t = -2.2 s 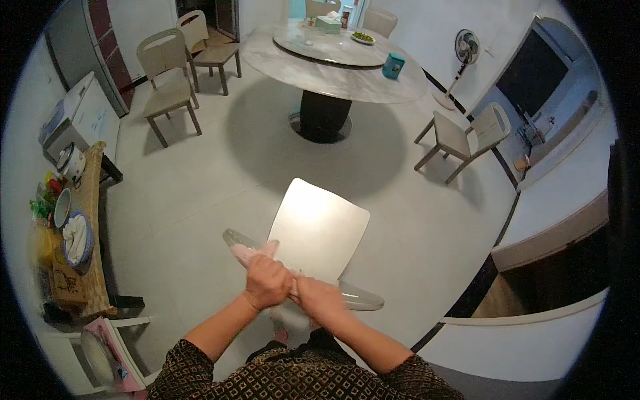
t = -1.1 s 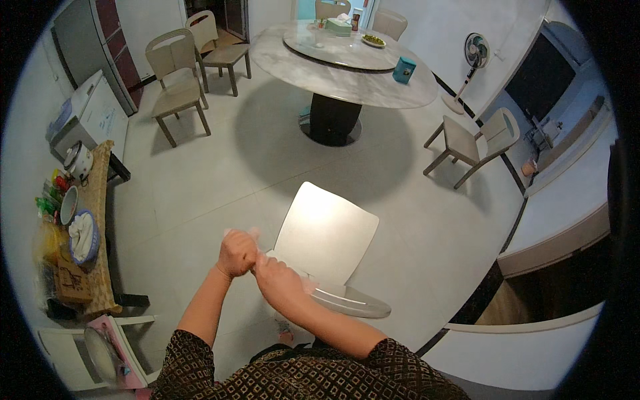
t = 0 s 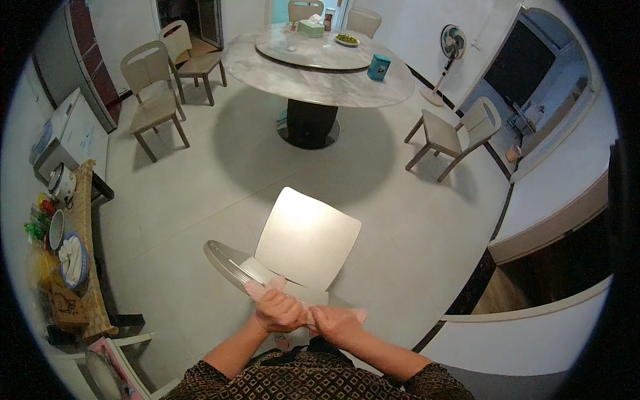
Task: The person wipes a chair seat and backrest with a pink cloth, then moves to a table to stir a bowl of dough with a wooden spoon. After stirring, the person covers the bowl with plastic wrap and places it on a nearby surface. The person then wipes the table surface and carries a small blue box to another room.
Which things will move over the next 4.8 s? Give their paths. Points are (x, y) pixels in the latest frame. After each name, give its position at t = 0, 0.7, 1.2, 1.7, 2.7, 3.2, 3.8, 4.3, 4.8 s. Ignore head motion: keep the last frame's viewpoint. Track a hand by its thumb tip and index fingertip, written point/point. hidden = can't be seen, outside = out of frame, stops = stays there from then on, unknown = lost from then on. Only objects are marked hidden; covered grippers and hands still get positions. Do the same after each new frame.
pink cloth: (302, 308) (217, 275) (303, 308) (339, 292) (320, 274) (300, 248) (274, 247) (293, 223) (289, 234)
beige dining chair: (298, 258) (261, 246) (262, 244) (259, 252) stops
left hand: (302, 308)/(290, 310) (211, 256)/(208, 258) (297, 296)/(284, 306) (332, 294)/(325, 280) (299, 280)/(294, 282) (307, 265)/(300, 254) (287, 263)/(276, 254) (305, 238)/(296, 228) (298, 253)/(287, 243)
right hand: (311, 323)/(316, 312) (215, 293)/(227, 281) (308, 315)/(307, 308) (346, 295)/(329, 289) (344, 263)/(342, 257) (317, 247)/(307, 241) (292, 251)/(281, 244) (311, 237)/(304, 222) (303, 243)/(297, 230)

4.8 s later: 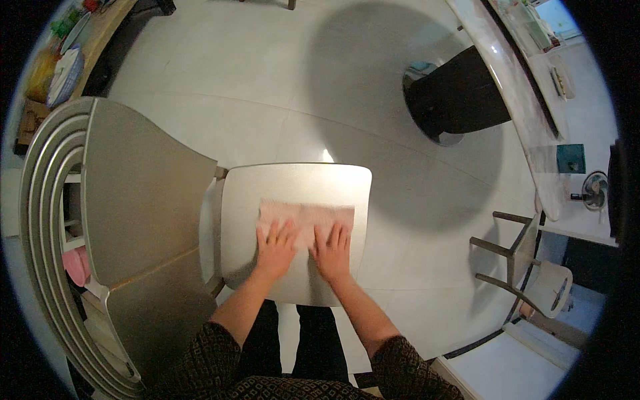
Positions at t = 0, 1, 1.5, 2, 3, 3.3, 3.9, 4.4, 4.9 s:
pink cloth: (306, 220) (319, 190) (314, 290) (318, 251) (318, 328) (370, 340) (430, 328) (473, 330) (508, 326)
left hand: (294, 250)/(294, 228) (309, 218)/(308, 195) (295, 310)/(306, 297) (299, 272)/(308, 260) (308, 331)/(308, 325) (363, 338)/(362, 330) (434, 330)/(430, 321) (485, 328)/(481, 323) (516, 327)/(515, 324)
right hand: (312, 247)/(319, 226) (325, 215)/(332, 195) (321, 310)/(321, 297) (329, 267)/(331, 259) (325, 333)/(325, 326) (375, 349)/(372, 344) (427, 333)/(425, 329) (465, 335)/(459, 334) (500, 331)/(499, 328)

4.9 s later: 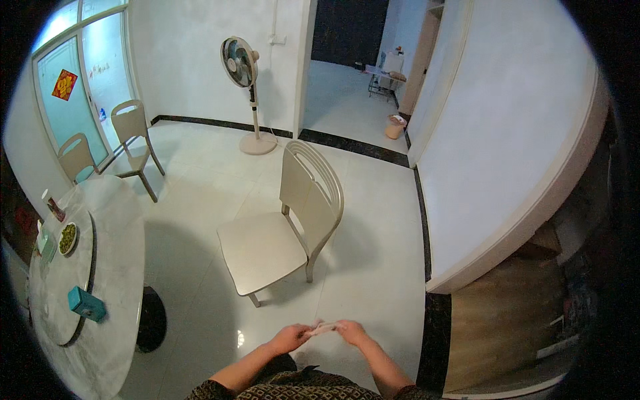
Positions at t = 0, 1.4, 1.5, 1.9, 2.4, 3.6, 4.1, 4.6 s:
pink cloth: (322, 328) (309, 168) (303, 163) (288, 154) (306, 167) (325, 166) (338, 179) (318, 231)
left hand: (311, 335)/(313, 329) (335, 177)/(320, 166) (329, 170)/(315, 161) (315, 161)/(304, 158) (331, 171)/(314, 164) (353, 171)/(338, 163) (343, 197)/(341, 189) (308, 240)/(308, 236)
right hand: (336, 328)/(334, 325) (308, 176)/(313, 158) (305, 165)/(306, 155) (289, 155)/(289, 152) (307, 159)/(308, 153) (329, 166)/(329, 159) (343, 170)/(344, 160) (321, 230)/(316, 226)

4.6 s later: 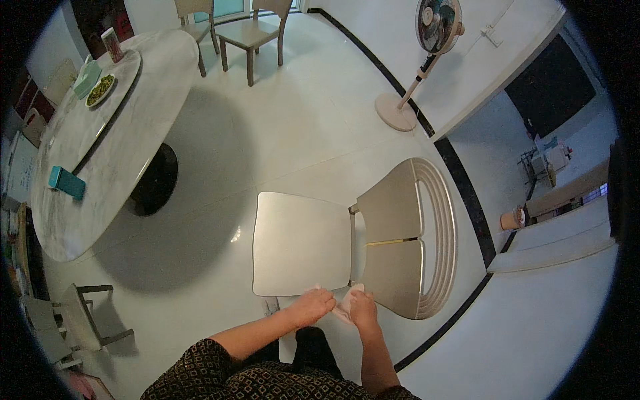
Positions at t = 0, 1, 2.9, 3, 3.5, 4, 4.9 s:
pink cloth: (346, 304) (301, 244) (317, 282) (315, 265) (291, 284) (283, 236) (281, 233)
left hand: (325, 309)/(329, 304) (299, 261)/(302, 247) (305, 301)/(311, 288) (305, 283)/(310, 270) (285, 301)/(288, 288) (282, 262)/(282, 247) (281, 255)/(279, 240)
right hand: (352, 301)/(353, 291) (302, 267)/(309, 250) (316, 296)/(322, 281) (317, 281)/(323, 266) (295, 303)/(297, 287) (288, 253)/(290, 238) (286, 252)/(288, 236)

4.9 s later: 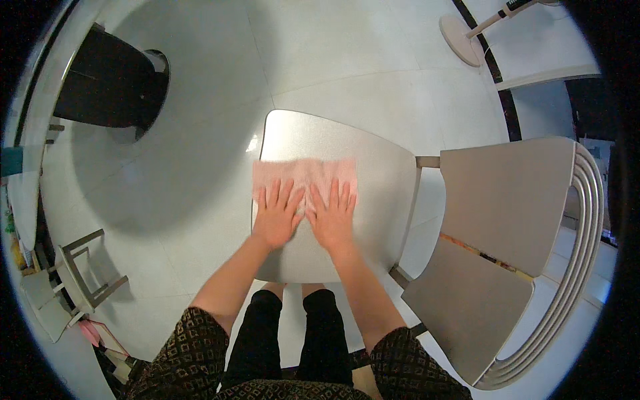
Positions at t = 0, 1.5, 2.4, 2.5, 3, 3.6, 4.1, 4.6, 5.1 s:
pink cloth: (305, 178) (325, 263) (306, 267) (307, 271) (305, 297) (304, 297) (256, 307) (189, 340) (129, 335)
left hand: (300, 214)/(300, 189) (302, 290)/(311, 272) (291, 289)/(296, 275) (291, 292)/(297, 282) (286, 306)/(290, 302) (279, 314)/(278, 306) (245, 307)/(246, 303) (192, 358)/(193, 355) (153, 359)/(159, 358)
right hand: (309, 209)/(315, 185) (314, 279)/(329, 262) (306, 292)/(306, 275) (308, 296)/(307, 281) (313, 319)/(313, 311) (324, 291)/(333, 284) (247, 314)/(259, 300) (183, 331)/(191, 315) (126, 337)/(126, 328)

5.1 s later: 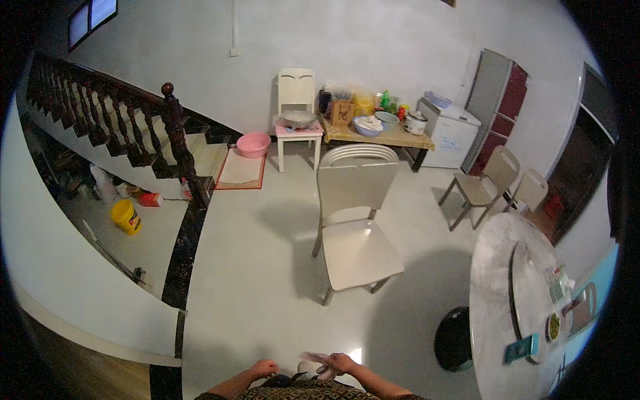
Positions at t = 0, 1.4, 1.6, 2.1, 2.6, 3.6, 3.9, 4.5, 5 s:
pink cloth: (322, 364) (268, 200) (267, 188) (280, 178) (297, 153) (307, 141) (304, 141) (315, 140) (346, 140)
metal bowl of dough with plastic wrap: (298, 118) (298, 118) (298, 118) (298, 118) (298, 118) (301, 117) (304, 112) (338, 109) (374, 112)
left hand: (280, 367)/(277, 371) (224, 233)/(224, 238) (221, 218)/(221, 223) (249, 163)/(248, 167) (266, 147)/(265, 152) (283, 128)/(282, 130) (288, 119)/(288, 121) (330, 116)/(332, 117) (373, 122)/(375, 123)
right hand: (324, 364)/(327, 358) (271, 193)/(271, 196) (269, 184)/(269, 187) (288, 174)/(288, 177) (299, 148)/(300, 153) (310, 136)/(313, 142) (308, 136)/(311, 143) (326, 139)/(327, 145) (359, 140)/(358, 147)

